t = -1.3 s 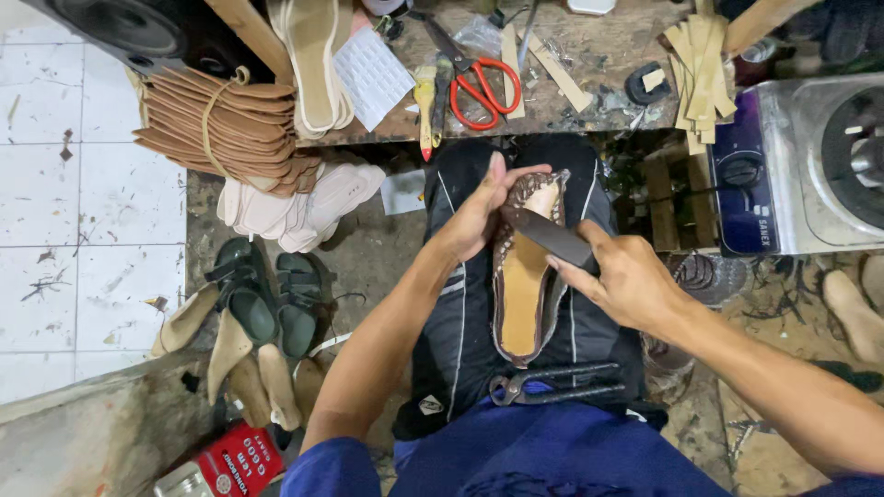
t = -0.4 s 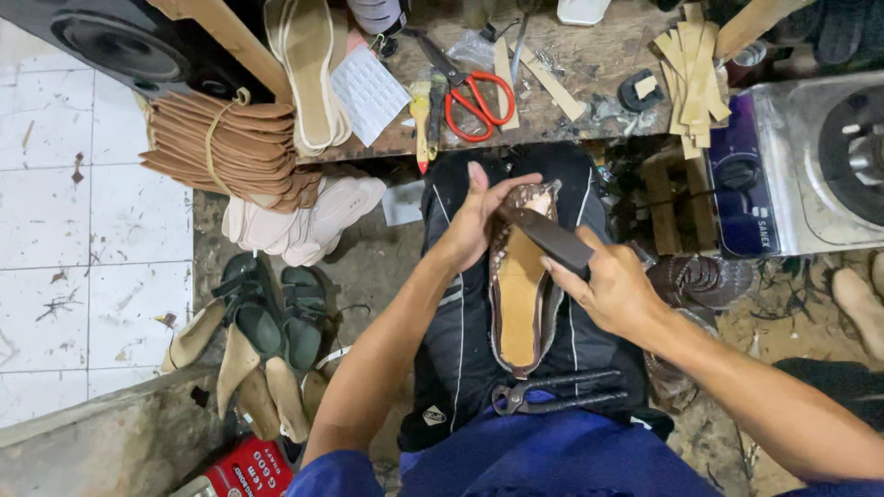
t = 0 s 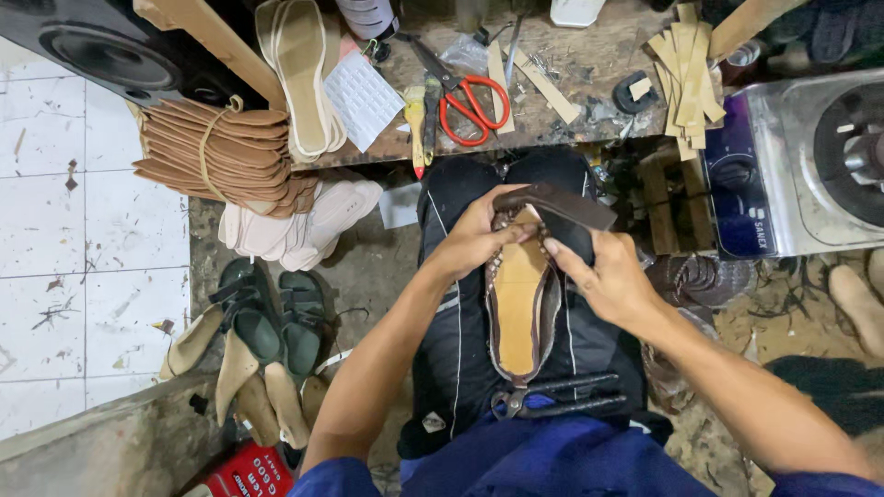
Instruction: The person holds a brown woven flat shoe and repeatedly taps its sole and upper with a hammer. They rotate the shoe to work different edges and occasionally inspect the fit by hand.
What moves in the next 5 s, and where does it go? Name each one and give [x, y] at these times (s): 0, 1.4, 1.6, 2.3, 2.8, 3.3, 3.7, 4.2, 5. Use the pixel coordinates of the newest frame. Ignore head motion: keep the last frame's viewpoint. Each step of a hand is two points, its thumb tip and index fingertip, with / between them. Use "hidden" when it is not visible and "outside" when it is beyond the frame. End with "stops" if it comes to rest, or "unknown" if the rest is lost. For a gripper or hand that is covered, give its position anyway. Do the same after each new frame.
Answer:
brown woven flat shoe on a last: [521, 290] [494, 189] [477, 193] [484, 187] [537, 219] [514, 214] [519, 206] [508, 203] [501, 209]
cobbler's hammer with black handle: [564, 214] [593, 110] stops
black metal lasting pincers: [547, 399] [566, 297] [541, 200] [593, 143] [609, 245] [559, 216] [565, 209] [544, 211] [537, 222]
left hand: [532, 237]/[537, 196] [465, 155]/[446, 115] [449, 159]/[429, 127] [491, 170]/[459, 127] [520, 209]/[540, 159] [491, 189]/[514, 142] [497, 185]/[516, 141] [502, 177]/[516, 123] [483, 191]/[455, 110]
right hand: [554, 239]/[562, 237] [560, 293]/[546, 280] [512, 225]/[535, 212] [542, 176]/[554, 157] [592, 286]/[570, 254] [550, 245]/[571, 216] [592, 246]/[596, 221] [554, 234]/[560, 220] [527, 239]/[543, 204]

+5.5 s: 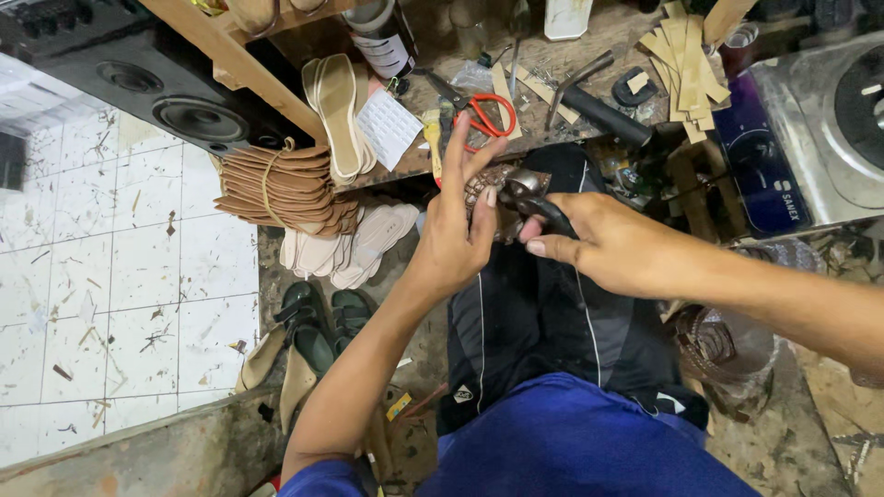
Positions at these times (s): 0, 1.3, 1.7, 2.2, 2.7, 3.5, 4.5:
brown woven flat shoe on a last: [500, 200] [493, 205] [472, 214] [497, 211] [486, 216] [483, 222] [478, 225]
black metal lasting pincers: [546, 210] [508, 232] [506, 209] [527, 268] [498, 262] [482, 286] [487, 319]
left hand: [485, 197]/[456, 115] [468, 209]/[456, 140] [468, 223]/[458, 151] [476, 238]/[468, 167] [463, 240]/[454, 181] [461, 258]/[461, 217] [443, 276]/[447, 231]
right hand: [530, 248]/[535, 234] [532, 247]/[529, 235] [486, 227]/[503, 199] [522, 301]/[513, 281] [513, 285]/[517, 269] [477, 298]/[494, 285] [471, 323]/[457, 331]

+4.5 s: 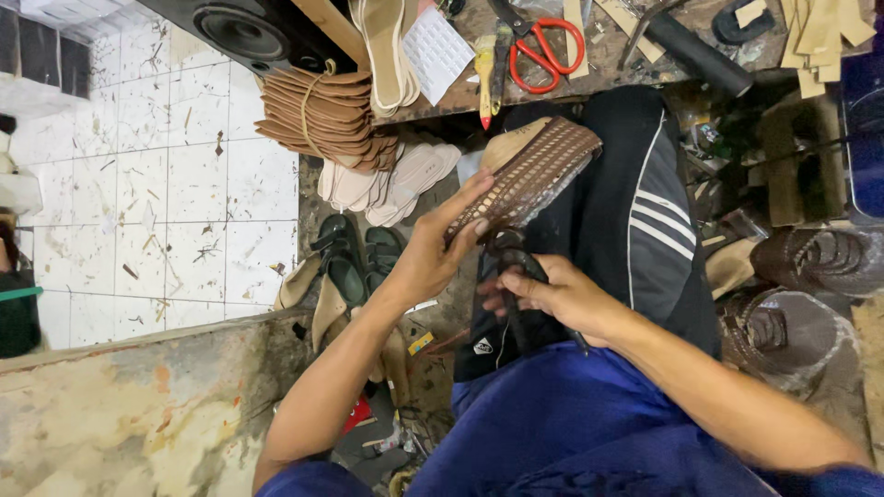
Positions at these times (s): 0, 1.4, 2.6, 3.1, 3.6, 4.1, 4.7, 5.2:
brown woven flat shoe on a last: [526, 174] [577, 133] [594, 119] [601, 129] [609, 114] [607, 117] [559, 203] [585, 213]
cobbler's hammer with black handle: [677, 39] [677, 39] [714, 4] [778, 242] [572, 191] [648, 230] [719, 175] outside
black metal lasting pincers: [522, 276] [559, 215] [570, 339] stops
left hand: [481, 226]/[491, 178] [523, 191]/[528, 145] [506, 153]/[524, 126] [540, 168]/[539, 130] [545, 168]/[539, 129] [543, 170]/[535, 127] [568, 145]/[571, 103] [568, 98]/[616, 132]
right hand: [505, 278]/[489, 285] [558, 234]/[580, 223] [706, 26]/[738, 3] [662, 255]/[660, 226] [580, 214]/[592, 191] [577, 233]/[591, 207] [667, 201]/[683, 174] outside/[859, 286]

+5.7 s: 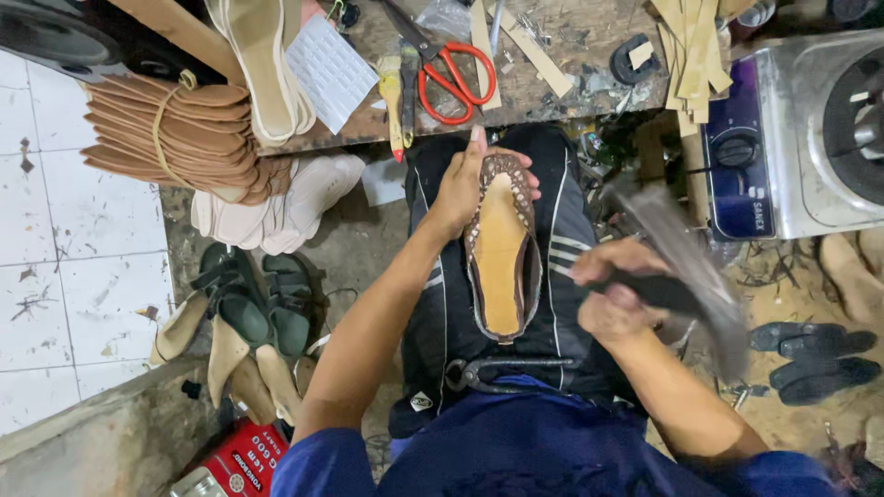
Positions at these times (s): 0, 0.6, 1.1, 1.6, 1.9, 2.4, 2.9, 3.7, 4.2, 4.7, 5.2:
brown woven flat shoe on a last: [501, 248] [505, 255] [507, 253] [504, 255] [497, 262] [479, 209] [506, 186] [477, 213] [516, 286] [512, 269] [515, 277]
cobbler's hammer with black handle: [670, 283] [583, 199] [611, 249] [547, 156] [575, 77] [571, 84] stops
left hand: [474, 132]/[524, 167] [477, 139]/[523, 167] [462, 139]/[524, 165] [444, 132]/[509, 134] [495, 233]/[489, 209] [426, 175]/[448, 120] [501, 252]/[489, 183] [456, 230]/[466, 200] [517, 309]/[498, 223] [523, 261]/[518, 192] [529, 250]/[521, 187]
right hand: [568, 254]/[582, 226] [563, 235]/[568, 221] [551, 248]/[558, 234] [543, 195]/[552, 186] [580, 105]/[606, 85] [563, 212]/[521, 197] [524, 300]/[568, 248] [492, 349]/[500, 380] [512, 280]/[518, 204] [511, 237]/[522, 186] [536, 233]/[533, 209]

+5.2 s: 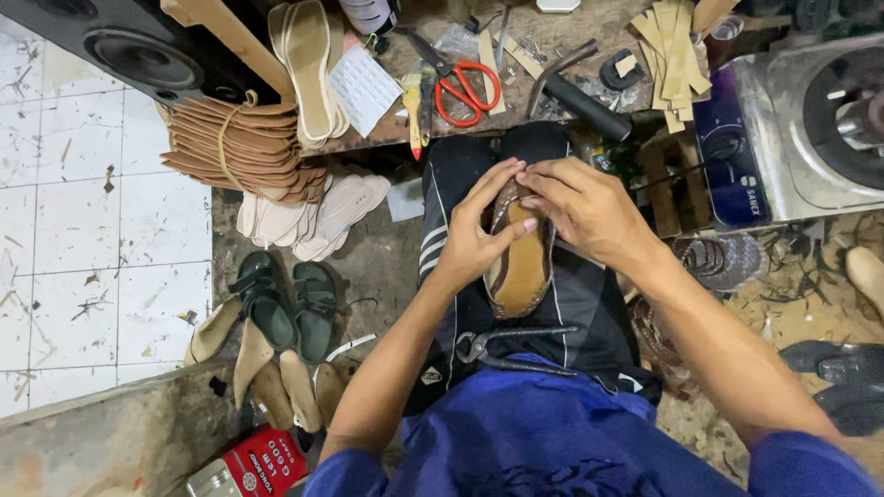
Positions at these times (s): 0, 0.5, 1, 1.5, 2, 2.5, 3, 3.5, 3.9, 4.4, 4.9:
brown woven flat shoe on a last: [518, 248] [515, 249] [484, 153] [488, 147] [476, 132] [507, 246] [506, 252] [488, 240] [481, 258] [522, 251] [523, 259]
black metal lasting pincers: [511, 351] [511, 351] [503, 335] [554, 227] [518, 181] [550, 349] stops
left hand: [531, 228]/[521, 169] [527, 228]/[519, 169] [502, 184]/[469, 108] [503, 180]/[501, 117] [474, 156]/[485, 85] [495, 206]/[495, 167] [516, 239]/[500, 178] [506, 263]/[443, 195] [509, 283]/[423, 217] [541, 242]/[532, 182] [536, 243]/[527, 197]
right hand: [534, 205]/[529, 179] [528, 203]/[520, 180] [509, 331]/[520, 319] [545, 268]/[529, 237] [502, 207]/[508, 180] [548, 226]/[559, 199] [512, 220]/[512, 182] [526, 271]/[528, 235] [528, 292]/[527, 265] [540, 208]/[526, 176] [527, 218]/[515, 220]

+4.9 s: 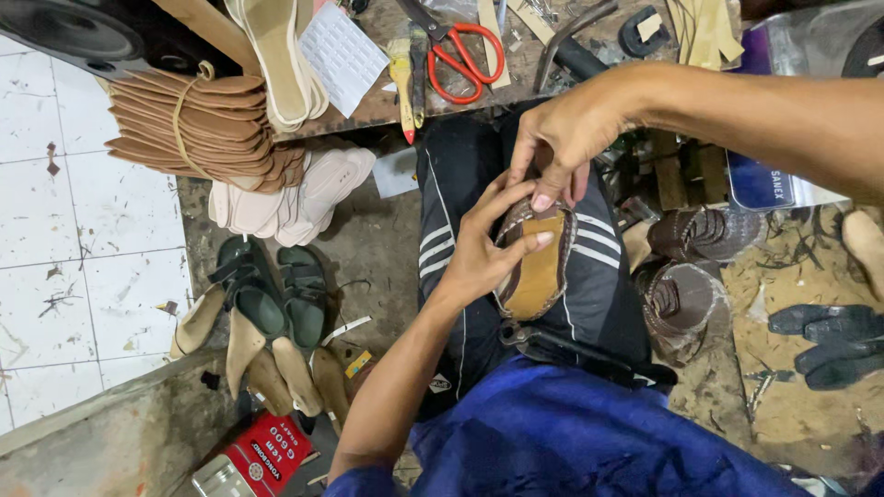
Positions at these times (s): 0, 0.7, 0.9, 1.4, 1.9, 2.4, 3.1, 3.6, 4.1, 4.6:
brown woven flat shoe on a last: [535, 257] [527, 252] [521, 242] [521, 219] [519, 251] [503, 175] [503, 179] [508, 177] [512, 167] [515, 161]
black metal lasting pincers: [573, 353] [573, 353] [573, 353] [573, 353] [573, 353] [534, 339] [510, 260] [505, 248] [515, 228] [535, 215]
left hand: [549, 239]/[538, 186] [538, 232]/[531, 182] [530, 215]/[514, 151] [540, 242]/[496, 176] [529, 292]/[556, 278] [455, 222]/[431, 197] [466, 229]/[473, 197] [477, 216]/[474, 173] [483, 202]/[490, 156] [495, 186]/[501, 134]
right hand: [540, 213]/[523, 210] [529, 209]/[522, 197] [510, 198]/[491, 165] [553, 230]/[578, 175] [539, 276]/[583, 214] [524, 364]/[533, 341] [498, 275]/[503, 256] [496, 256]/[513, 244] [534, 253]/[531, 234] [551, 231]/[553, 217]

